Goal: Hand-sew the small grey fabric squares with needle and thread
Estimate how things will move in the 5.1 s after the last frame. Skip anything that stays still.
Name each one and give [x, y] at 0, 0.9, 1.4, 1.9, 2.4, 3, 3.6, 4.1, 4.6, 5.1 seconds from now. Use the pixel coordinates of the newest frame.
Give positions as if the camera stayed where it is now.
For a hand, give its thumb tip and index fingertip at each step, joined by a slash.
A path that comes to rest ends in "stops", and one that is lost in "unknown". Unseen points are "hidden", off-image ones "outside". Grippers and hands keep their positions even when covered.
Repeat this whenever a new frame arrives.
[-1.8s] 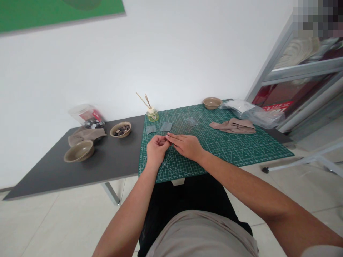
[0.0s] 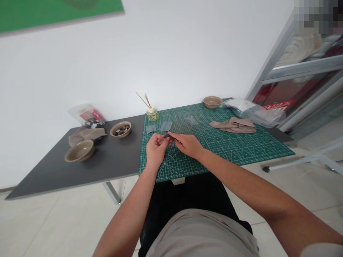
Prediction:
left hand: [169, 138]/[164, 139] [171, 140]/[168, 135] [171, 140]/[170, 137] stops
right hand: [175, 141]/[168, 133] [177, 139]/[168, 135] [173, 139]/[170, 137] [173, 139]/[171, 138] [173, 140]/[169, 138] [173, 140]/[170, 138] [172, 140]/[172, 140] stops

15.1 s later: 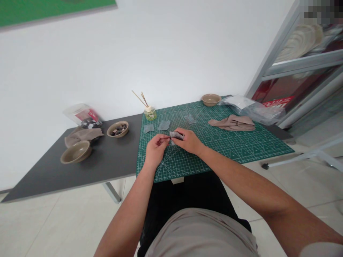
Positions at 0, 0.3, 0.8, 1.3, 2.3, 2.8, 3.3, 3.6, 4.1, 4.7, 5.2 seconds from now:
small grey fabric square: [175, 136] [175, 136] [174, 136] [174, 136] [174, 136] [174, 136] [173, 136] [174, 137] [175, 134] [173, 141] [172, 145]
left hand: [170, 139]/[169, 138] [170, 140]/[169, 139] [171, 142]/[167, 138] [170, 142]/[166, 139] [170, 142]/[166, 139] [171, 142]/[166, 139] [171, 142]/[166, 139] [170, 142]/[166, 139] [168, 140]/[165, 138] [161, 133]/[160, 132] [168, 141]/[166, 136]
right hand: [173, 139]/[174, 139] [172, 139]/[175, 140] [171, 140]/[173, 139] [171, 140]/[174, 140] [171, 141]/[172, 139] [171, 140]/[172, 138] [171, 141]/[172, 137] [171, 141]/[172, 137] [173, 138]/[175, 131] [172, 135]/[175, 132] [168, 140]/[169, 136]

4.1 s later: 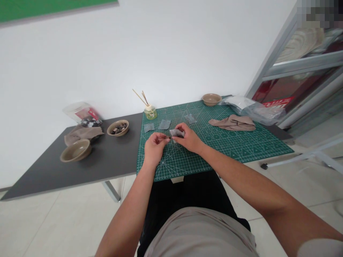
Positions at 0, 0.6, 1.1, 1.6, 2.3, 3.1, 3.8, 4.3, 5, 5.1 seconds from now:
small grey fabric square: [176, 133] [173, 140] [172, 144] stops
left hand: [168, 139]/[165, 137] [162, 133]/[161, 132] [168, 141]/[167, 136] [173, 149]/[174, 142] [172, 149]/[171, 142] stops
right hand: [173, 138]/[175, 131] [173, 134]/[176, 131] [169, 139]/[170, 135] [175, 142]/[172, 139] [172, 147]/[172, 145] [173, 147]/[174, 147] stops

